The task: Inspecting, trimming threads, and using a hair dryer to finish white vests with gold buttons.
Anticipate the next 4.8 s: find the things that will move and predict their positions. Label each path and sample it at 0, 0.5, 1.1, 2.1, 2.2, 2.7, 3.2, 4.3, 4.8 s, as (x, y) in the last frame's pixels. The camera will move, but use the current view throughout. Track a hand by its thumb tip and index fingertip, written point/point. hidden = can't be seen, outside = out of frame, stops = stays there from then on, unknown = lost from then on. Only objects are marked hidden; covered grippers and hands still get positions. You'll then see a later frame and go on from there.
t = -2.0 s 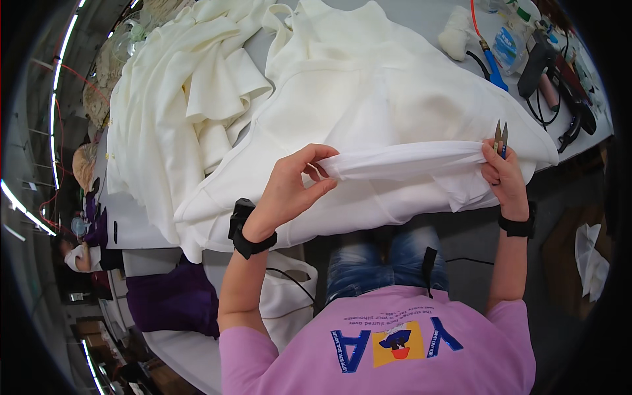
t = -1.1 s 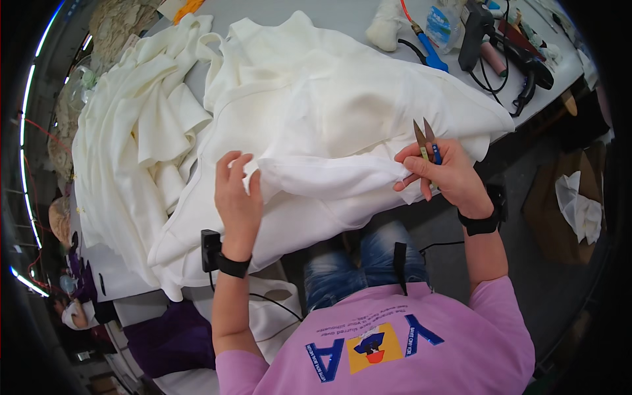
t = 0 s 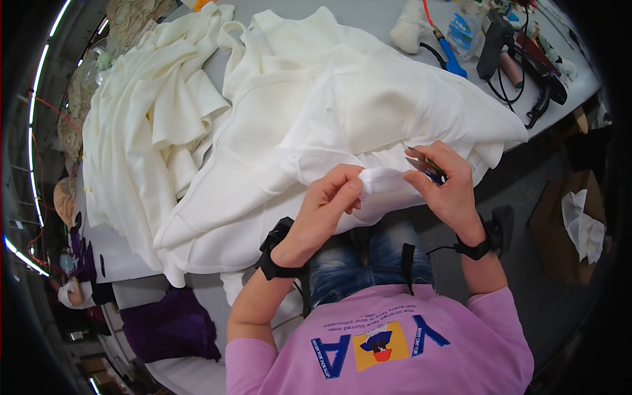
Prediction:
small thread snips: (425, 167) (450, 150) (477, 98) (428, 140) (412, 148) (399, 164) (443, 127) (466, 148) (425, 127)
left hand: (357, 178)/(368, 185) (190, 157)/(200, 157) (207, 158)/(214, 158) (364, 160)/(367, 154) (366, 163)/(373, 159) (369, 168)/(377, 163) (235, 139)/(248, 126) (230, 157)/(234, 151) (283, 137)/(263, 119)
right hand: (401, 183)/(408, 156) (432, 152)/(434, 145) (454, 94)/(457, 103) (422, 140)/(431, 116) (406, 164)/(413, 137) (399, 177)/(404, 154) (430, 134)/(436, 124) (456, 147)/(462, 138) (419, 129)/(423, 114)

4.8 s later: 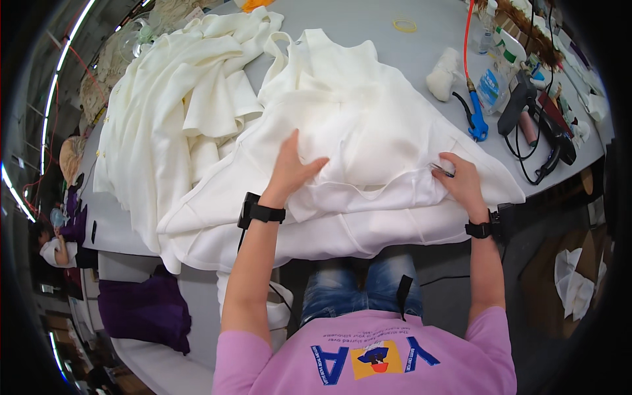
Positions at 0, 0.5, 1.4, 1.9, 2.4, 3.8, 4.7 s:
white vest with gold buttons: (351, 153) (342, 158) (333, 150) (322, 150) (336, 155) (351, 180) (351, 171)
small thread snips: (442, 171) (471, 150) (314, 103) (283, 104) (391, 75) (416, 151) (355, 109)
left hand: (313, 154)/(298, 133) (311, 264)/(319, 253) (276, 106)/(274, 106) (273, 104)/(273, 105) (275, 116)/(266, 117) (337, 241)/(344, 228) (351, 125)/(348, 114)
right hand: (436, 172)/(442, 158) (454, 149)/(457, 145) (310, 114)/(316, 104) (287, 107)/(290, 100) (384, 80)/(396, 72) (424, 158)/(418, 161) (348, 116)/(351, 122)

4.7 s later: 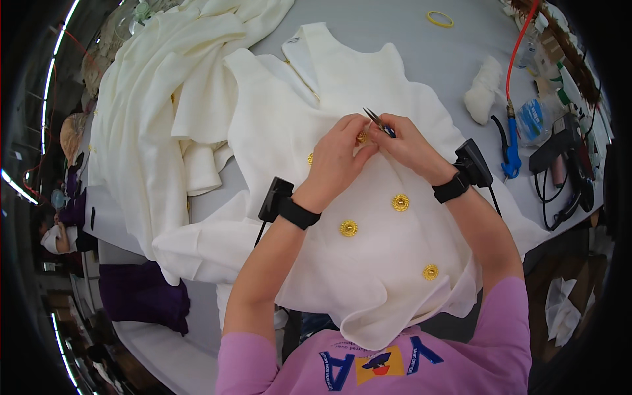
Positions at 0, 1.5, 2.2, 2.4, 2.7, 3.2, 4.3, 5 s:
white vest with gold buttons: (365, 193) (378, 211) stops
small thread snips: (380, 123) (512, 130) (565, 183) (575, 197) hidden hidden (444, 157) hidden
black hair dryer: (583, 188) (583, 188) (583, 188) (583, 188) (583, 194) (606, 223) (380, 109) (424, 65)
left hand: (374, 144)/(371, 130) (366, 172)/(348, 136) (367, 187)/(355, 147) (365, 200)/(354, 160) (364, 180)/(346, 148) (355, 178)/(349, 157) (364, 186)/(364, 177) (367, 185)/(367, 177)
right hand: (370, 132)/(373, 138) (508, 137)/(519, 142) (560, 173)/(559, 177) (568, 196)/(574, 200) (570, 198)/(568, 202) (591, 220)/(593, 214) (446, 145)/(443, 125) (463, 120)/(474, 103)

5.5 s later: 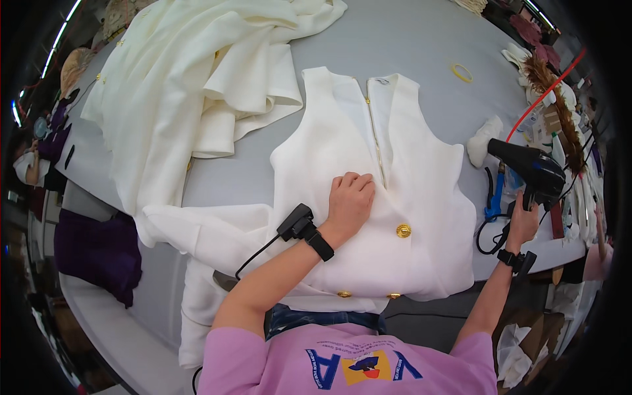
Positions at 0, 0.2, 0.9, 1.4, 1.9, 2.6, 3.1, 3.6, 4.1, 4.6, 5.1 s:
white vest with gold buttons: (378, 222) (378, 222) (378, 222) (353, 222) (350, 222) (350, 222) (350, 222) (348, 214) (349, 214) stops
small thread snips: hidden hidden (506, 156) (427, 162) (409, 170) (438, 166) (471, 166) (423, 154) (382, 144) (360, 140) (424, 132)
black hair dryer: (533, 170) (530, 170) (498, 134) (486, 132) stops
left hand: (370, 192)/(372, 187) (368, 192)/(369, 186) (324, 183)/(327, 171) (405, 181)/(404, 156) (381, 167)/(380, 164) (336, 125)/(342, 130) (343, 186)/(347, 168) (260, 122)/(261, 119) (300, 106)/(297, 111) (341, 142)/(342, 147) (278, 111)/(268, 105)
right hand: (520, 191)/(527, 202) (516, 191)/(526, 199) (498, 151)/(509, 162) (406, 163)/(404, 165) (402, 179)/(408, 176) (421, 161)/(433, 158) (464, 162)/(464, 162) (422, 154)/(424, 150) (377, 144)/(379, 139) (362, 148)/(367, 140) (414, 135)/(436, 124)

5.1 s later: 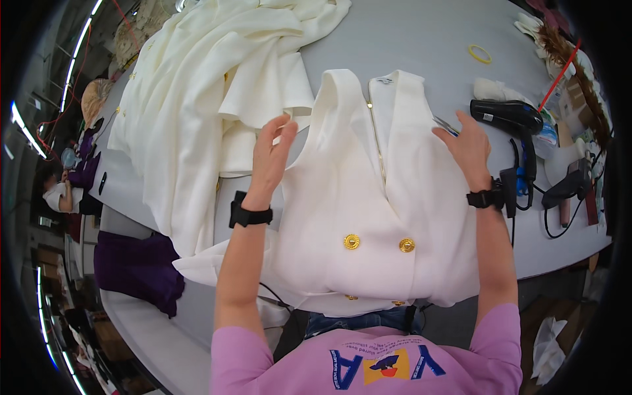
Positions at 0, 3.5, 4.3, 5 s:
small thread snips: (446, 126) (504, 197) (521, 262) (425, 224)
left hand: (293, 126)/(285, 120) (296, 318)/(298, 320) (319, 393)/(319, 384) (318, 249)/(307, 226)
right hand: (436, 131)/(458, 116) (513, 191)/(507, 181) (516, 262)/(515, 256) (417, 227)/(415, 219)

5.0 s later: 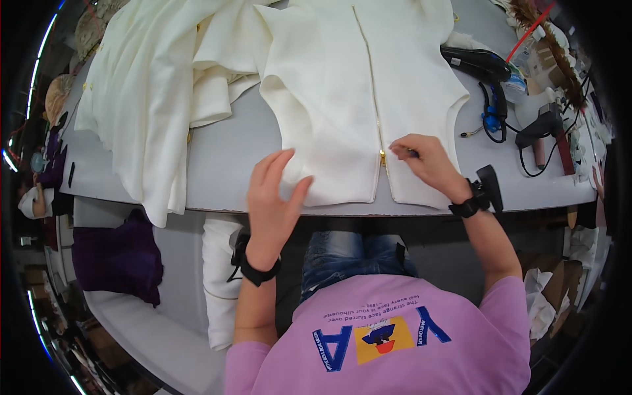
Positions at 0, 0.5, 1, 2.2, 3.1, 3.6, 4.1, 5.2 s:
white vest with gold buttons: (365, 89) (363, 82) (363, 80) (360, 73) (359, 88) (355, 84) (360, 83) (354, 89)
small thread snips: (407, 152) (383, 166) (384, 158) (393, 169) (459, 165) (460, 164) (478, 159) (465, 188)
left hand: (302, 178)/(289, 152) (323, 162)/(330, 152) (355, 142)/(377, 134) (354, 161)/(353, 161) (308, 172)/(291, 143) (318, 182)/(309, 147) (324, 200)/(322, 172) (396, 192)/(413, 173)
right hand: (398, 155)/(396, 148) (381, 170)/(379, 159) (390, 163)/(381, 155) (404, 182)/(404, 165) (451, 162)/(450, 163) (453, 165)/(454, 171) (466, 154)/(464, 164) (442, 193)/(450, 195)

